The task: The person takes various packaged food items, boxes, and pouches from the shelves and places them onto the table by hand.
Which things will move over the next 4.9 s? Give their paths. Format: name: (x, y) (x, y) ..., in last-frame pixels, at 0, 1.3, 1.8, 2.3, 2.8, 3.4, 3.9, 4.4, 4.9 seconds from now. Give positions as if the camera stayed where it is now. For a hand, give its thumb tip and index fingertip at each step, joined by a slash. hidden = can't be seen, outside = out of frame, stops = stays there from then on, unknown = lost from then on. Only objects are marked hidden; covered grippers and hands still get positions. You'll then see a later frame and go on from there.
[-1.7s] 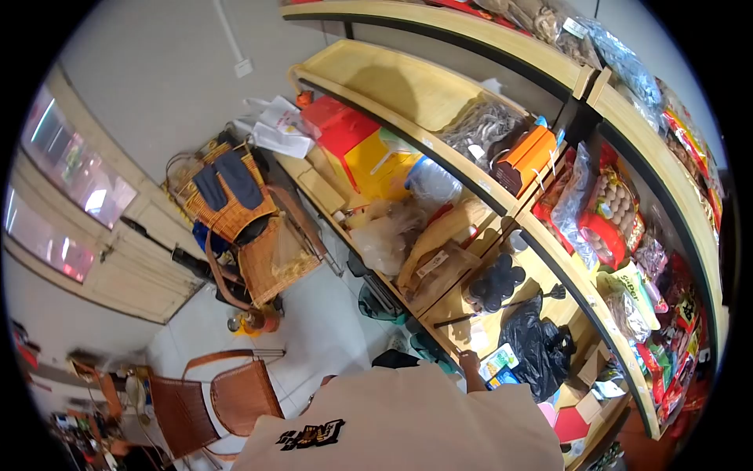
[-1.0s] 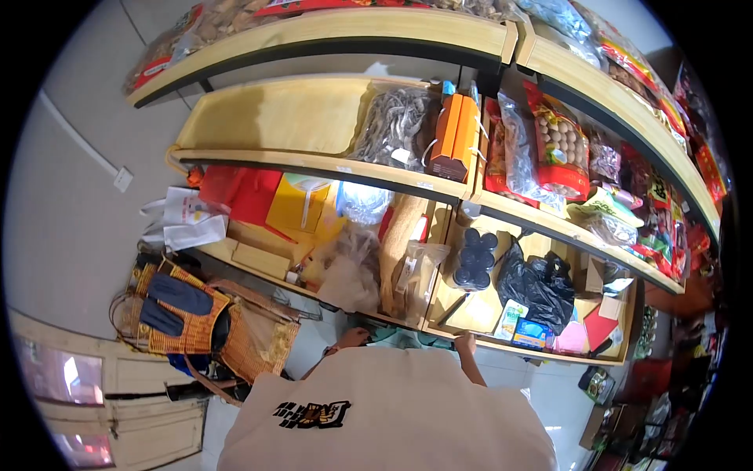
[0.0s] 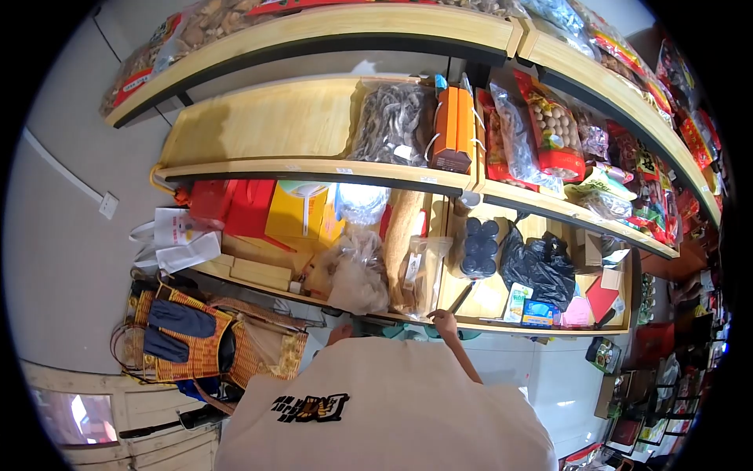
clear zip bag of dark dried food: (393, 122) (379, 109) (470, 288) (537, 408) (576, 460) (603, 456) (608, 460) outside outside
left hand: (353, 328)/(350, 327) (343, 109)/(343, 106) (414, 309)/(426, 300) (503, 398)/(525, 359) (558, 455)/(566, 440) (593, 432)/(596, 424) (611, 443)/(608, 439) outside outside
right hand: (438, 319)/(429, 314) (423, 294)/(419, 287) (435, 326)/(450, 317) (502, 444)/(512, 424) outside outside/(580, 468) (589, 468)/(581, 470) outside outside

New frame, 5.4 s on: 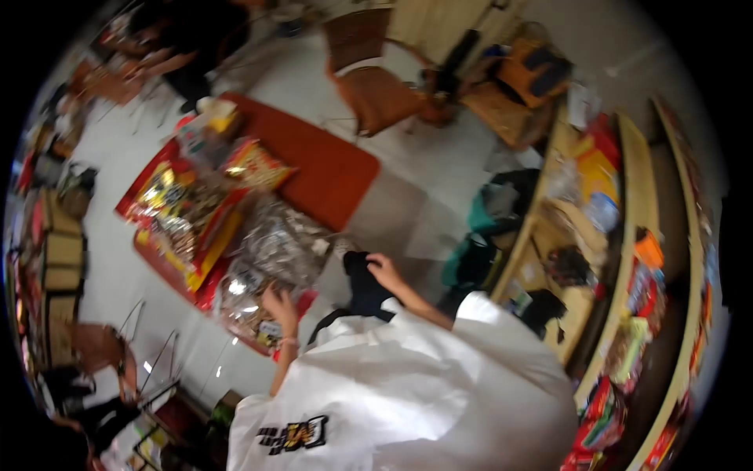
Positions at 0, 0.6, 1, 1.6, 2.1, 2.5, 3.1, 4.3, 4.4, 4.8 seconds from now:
orange gift box with rope handles: (648, 250) (648, 250) (648, 250) (648, 250) (648, 250) (648, 250) (651, 251) (606, 193) (595, 186) (543, 154)
left hand: (284, 291)/(276, 281) (365, 263)/(376, 258) (464, 226)/(472, 228) (521, 210)/(527, 213) (529, 158)/(530, 166) (609, 198)/(608, 202) (652, 235)/(651, 239) (635, 190)/(635, 192) (629, 190)/(629, 191) (588, 157)/(582, 167)
right hand: (369, 265)/(368, 256) (460, 309)/(455, 305) (511, 268)/(511, 261) (687, 323)/(691, 323) (643, 177)/(638, 173) (634, 226)/(635, 229) (656, 244)/(655, 250) (605, 210)/(598, 195) (594, 199)/(586, 183) (556, 160)/(538, 153)

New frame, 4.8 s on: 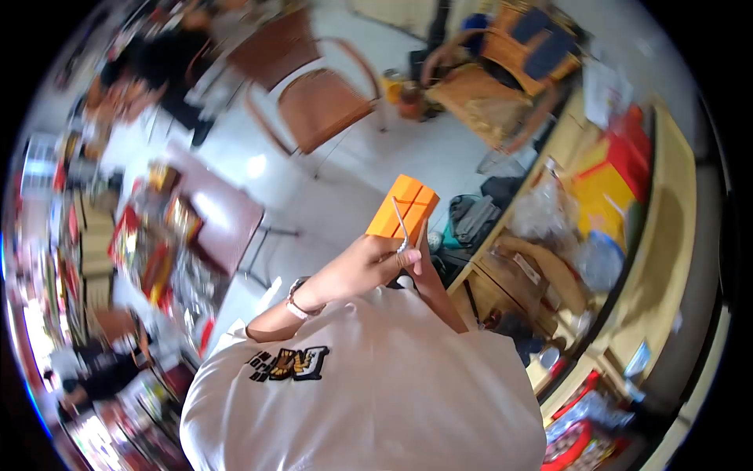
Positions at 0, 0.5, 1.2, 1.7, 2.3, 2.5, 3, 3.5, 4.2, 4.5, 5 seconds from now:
orange gift box with rope handles: (402, 214) (280, 265) (212, 206) (187, 186) stops
left hand: (419, 258)/(416, 269) (228, 268)/(247, 278) (179, 195)/(189, 193) (159, 188)/(166, 188) (207, 267)/(210, 262) (257, 299)/(261, 297) (281, 339)/(285, 339) (313, 227)/(317, 227) (492, 194)/(495, 197) (558, 216)/(558, 222) (632, 271)/(628, 278)
right hand: (439, 219)/(404, 208) (300, 234)/(285, 249) (210, 194)/(227, 205) (183, 180)/(189, 183) (232, 214)/(232, 209) (278, 245)/(267, 237) (387, 268)/(391, 259) (437, 278)/(443, 277) (633, 307)/(641, 306) (645, 357)/(636, 354) (636, 369)/(635, 359)

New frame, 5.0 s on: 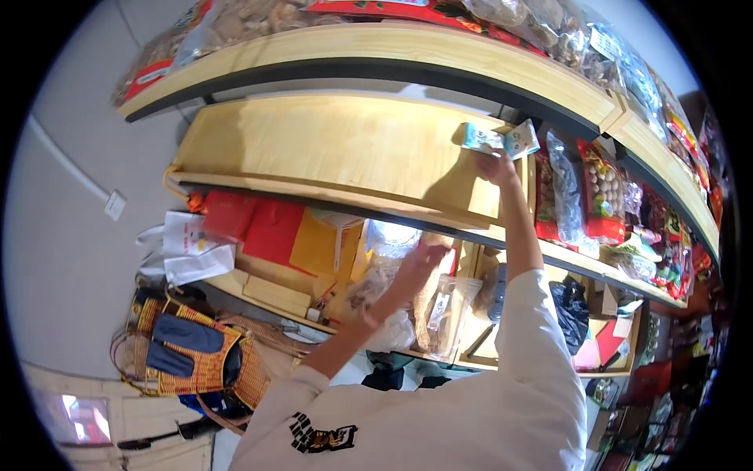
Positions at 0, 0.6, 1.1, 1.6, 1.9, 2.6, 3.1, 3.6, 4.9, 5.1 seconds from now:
small blue and white pouches: (499, 140) (492, 147) (502, 201) (519, 353) (520, 397) outside outside outside outside outside
left hand: (440, 256)/(444, 250) (484, 140)/(480, 144) (485, 201)/(488, 196) (523, 359)/(506, 352) (535, 410)/(521, 412) outside outside outside outside outside
right hand: (495, 144)/(480, 145) (507, 152)/(515, 153) (492, 241)/(493, 220) (516, 336)/(504, 344) (510, 379)/(497, 381) outside outside outside outside outside

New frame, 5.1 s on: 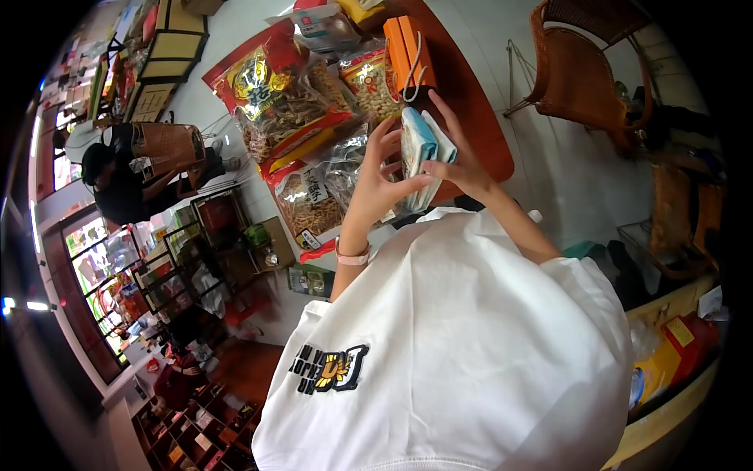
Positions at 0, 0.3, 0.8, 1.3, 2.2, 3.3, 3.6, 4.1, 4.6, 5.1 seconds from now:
small blue and white pouches: (424, 157) (429, 135) (371, 134) (355, 76) stops
left hand: (431, 181)/(391, 119) (422, 150)/(379, 106) (366, 144)/(370, 136) (329, 121)/(350, 119) (287, 215)/(295, 213) (532, 241)/(535, 239) (554, 231)/(551, 227) (626, 272)/(623, 266) (589, 380)/(586, 378) outside
right hand: (428, 167)/(433, 96) (427, 152)/(436, 83) (398, 136)/(408, 115) (364, 84)/(369, 82) (427, 184)/(424, 181) (509, 338)/(506, 334) (537, 339)/(539, 336) (537, 353)/(545, 350) (544, 426)/(546, 427) outside

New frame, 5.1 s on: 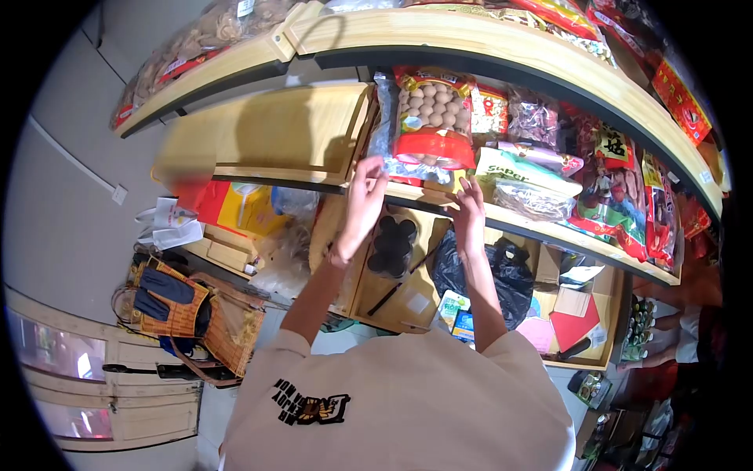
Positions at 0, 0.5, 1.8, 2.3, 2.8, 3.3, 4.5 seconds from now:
red bag of dried longan: (434, 118) (425, 126) outside outside outside outside hidden
left hand: (387, 173)/(381, 158) (416, 137)/(417, 135) outside outside outside unknown
right hand: (464, 193)/(469, 175) (478, 174)/(465, 164) outside outside outside outside unknown

